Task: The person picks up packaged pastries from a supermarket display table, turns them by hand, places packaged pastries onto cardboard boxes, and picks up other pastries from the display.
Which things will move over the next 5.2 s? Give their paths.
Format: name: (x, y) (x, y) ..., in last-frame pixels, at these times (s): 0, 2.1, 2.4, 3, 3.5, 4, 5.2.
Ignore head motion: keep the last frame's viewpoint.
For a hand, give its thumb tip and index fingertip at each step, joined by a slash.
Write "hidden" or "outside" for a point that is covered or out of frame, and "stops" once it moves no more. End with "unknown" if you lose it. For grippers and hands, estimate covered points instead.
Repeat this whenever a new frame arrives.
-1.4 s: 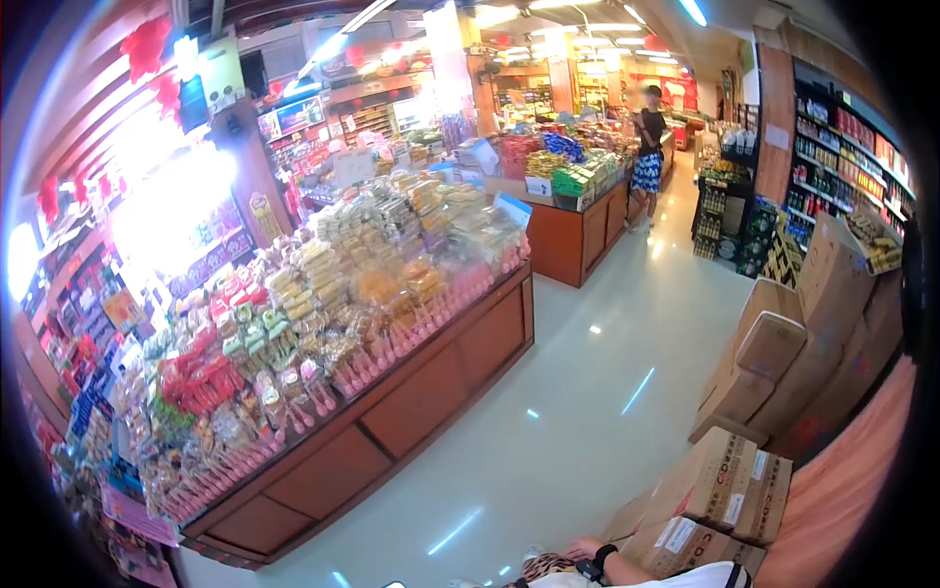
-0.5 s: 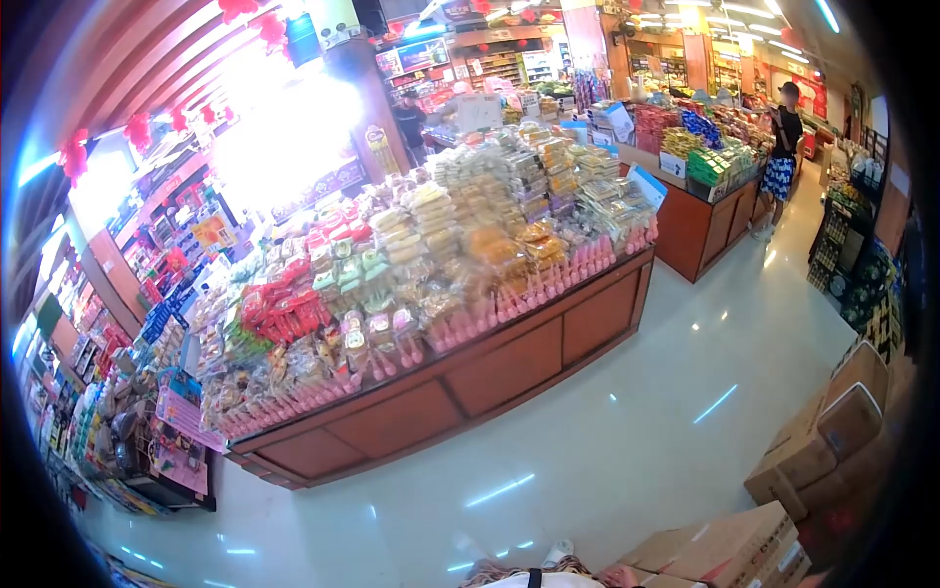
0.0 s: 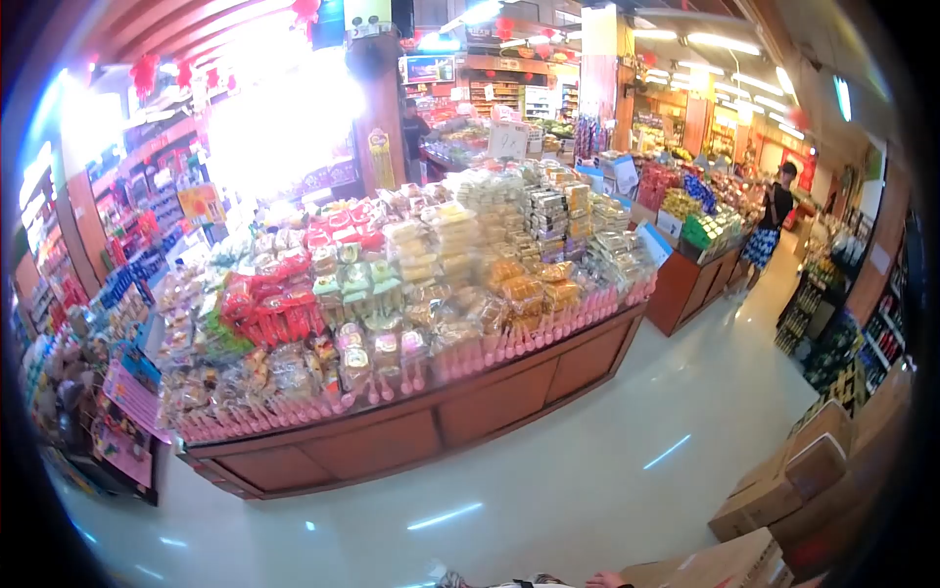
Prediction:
right hand: (594, 571)/(589, 572) (589, 509)/(587, 514) (575, 480)/(572, 484) (486, 445)/(489, 448) (449, 408)/(452, 407) (420, 364)/(420, 363) (356, 359)/(359, 359)

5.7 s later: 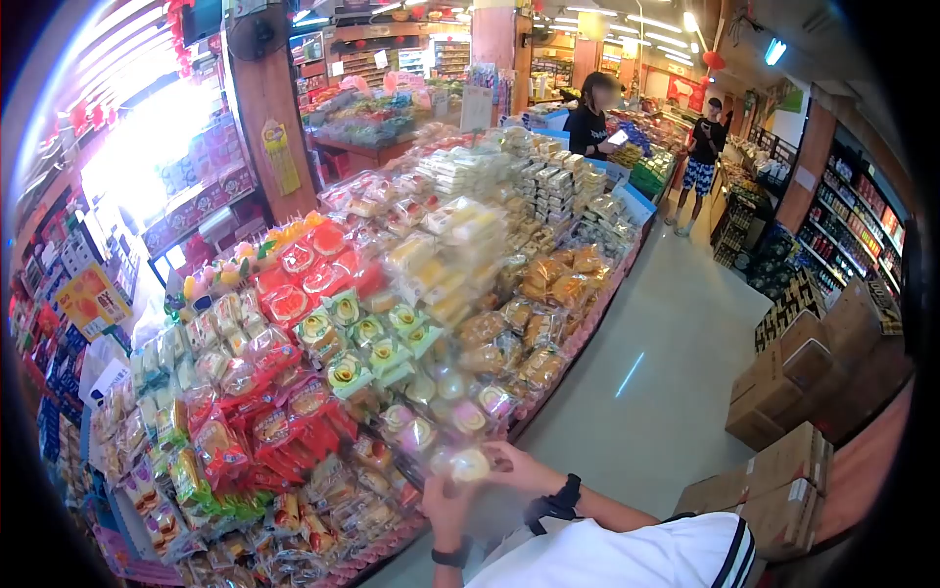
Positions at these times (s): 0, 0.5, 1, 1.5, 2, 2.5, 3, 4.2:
yellow round pastry in clear wrapper: (467, 466) (460, 471) (504, 427) (542, 399) (517, 401) (529, 477) (520, 538) (520, 556)
left hand: (478, 485)/(453, 471) (473, 489)/(445, 479) (508, 450)/(488, 442) (551, 416)/(535, 402) (650, 364)/(638, 350) (730, 559)/(729, 554) unknown
right hand: (485, 478)/(482, 448) (480, 485)/(472, 451) (530, 434)/(517, 407) (561, 401)/(541, 381) (542, 394)/(519, 378) (549, 467)/(521, 450) (540, 532)/(504, 519) (548, 551)/(515, 537)

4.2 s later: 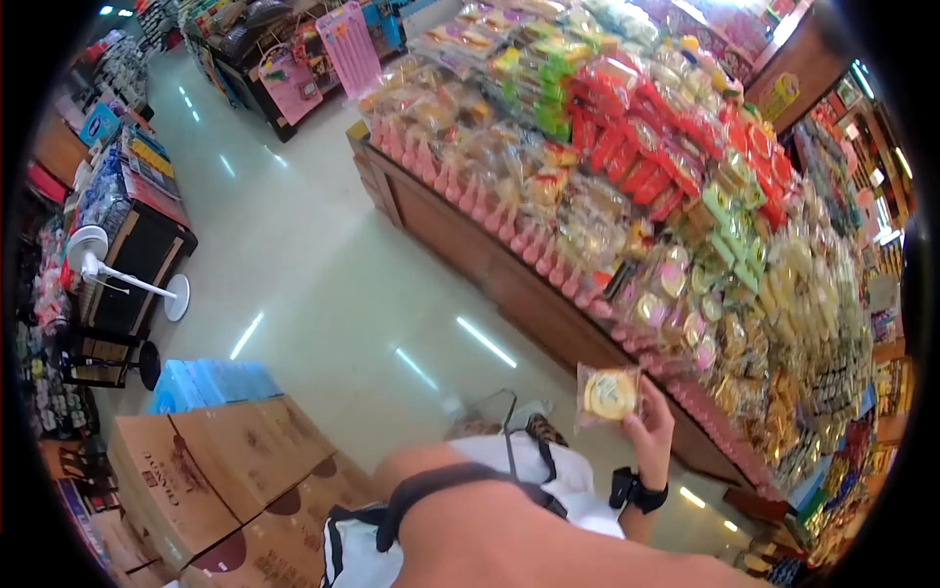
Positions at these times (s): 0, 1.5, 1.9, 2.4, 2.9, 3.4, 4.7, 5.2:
yellow round pastry in clear wrapper: (609, 394) (649, 390) (673, 395) (713, 444) (744, 456) (697, 442) (583, 317) (508, 443)
right hand: (628, 422)/(643, 383) (663, 411)/(677, 376) (682, 419)/(695, 388) (705, 461)/(724, 442) (732, 474)/(756, 454) (693, 474)/(718, 433) (611, 325)/(587, 288) (546, 437)/(503, 404)

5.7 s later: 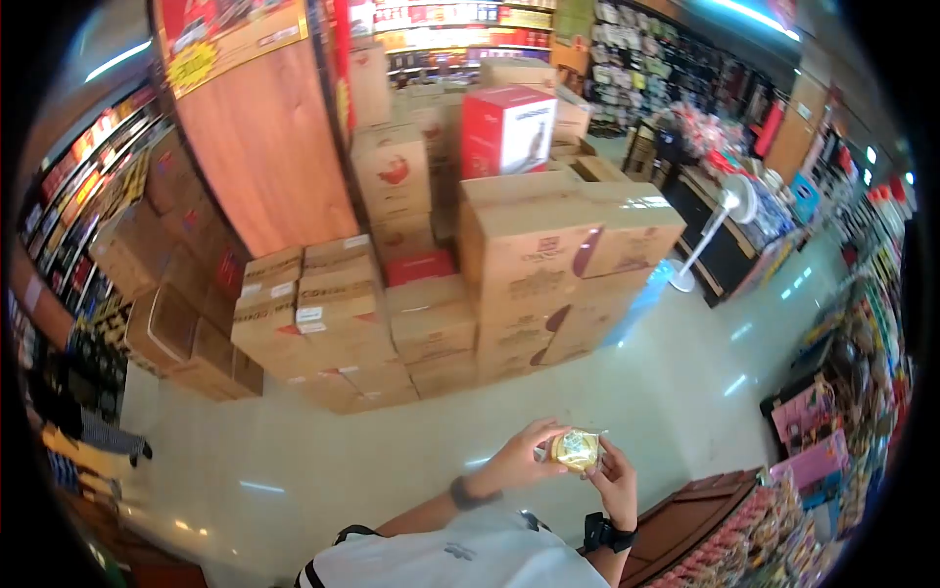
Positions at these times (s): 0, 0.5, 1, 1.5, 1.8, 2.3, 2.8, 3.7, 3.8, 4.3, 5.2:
yellow round pastry in clear wrapper: (576, 448) (542, 419) (619, 383) (645, 372) (630, 365) (583, 311) (512, 218) (505, 217) stops
left hand: (563, 470)/(571, 428) (536, 440)/(532, 400) (622, 402)/(610, 368) (653, 389)/(640, 357) (636, 380)/(624, 349) (589, 325)/(572, 297) (512, 231)/(498, 207) (507, 234)/(491, 212) stops
right hand: (586, 472)/(601, 439) (561, 438)/(565, 405) (633, 402)/(629, 372) (658, 388)/(651, 363) (645, 378)/(638, 353) (603, 323)/(594, 300) (527, 229)/(529, 208) (510, 218)/(516, 205) (514, 220)/(518, 207) stops

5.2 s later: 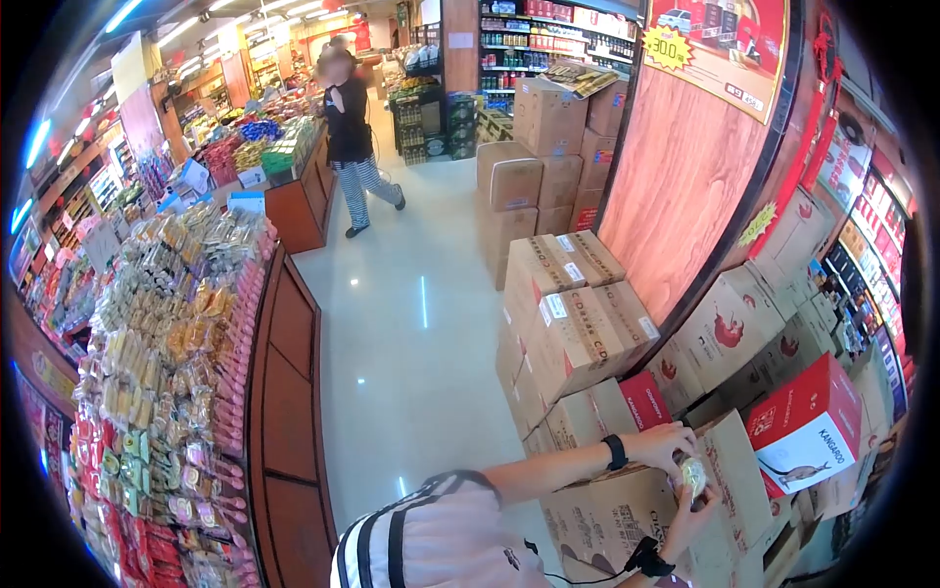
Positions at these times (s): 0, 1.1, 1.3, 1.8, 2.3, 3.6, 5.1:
left hand: (672, 485)/(694, 456) (600, 424)/(607, 411) (592, 424)/(598, 414) (572, 473)/(590, 466) unknown
right hand: (689, 488)/(704, 488) (682, 512)/(705, 509) (678, 522)/(696, 524) (635, 559)/(647, 551) unknown

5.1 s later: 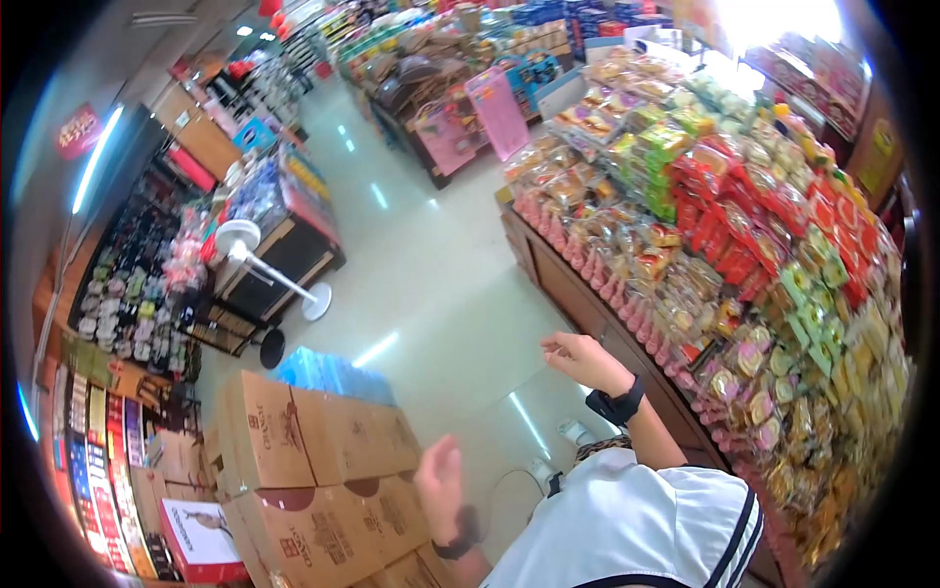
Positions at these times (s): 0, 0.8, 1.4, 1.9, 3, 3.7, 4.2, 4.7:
pink round pastry in clear wrapper: (759, 407) (759, 407) (759, 407) (759, 407) (773, 403) (767, 421) (788, 458) (791, 511)
left hand: (453, 454)/(447, 441) (534, 464)/(536, 445) (692, 446)/(691, 432) (741, 428)/(746, 410) (764, 400)/(761, 392) (757, 412)/(758, 409) (769, 464)/(788, 435) (767, 517)/(794, 492)
right hand: (547, 359)/(545, 347) (652, 446)/(658, 424) (755, 452)/(758, 440) (760, 436)/(761, 433) (761, 420)/(775, 418) (755, 434)/(775, 435) (784, 481)/(798, 473) (783, 534)/(804, 525)

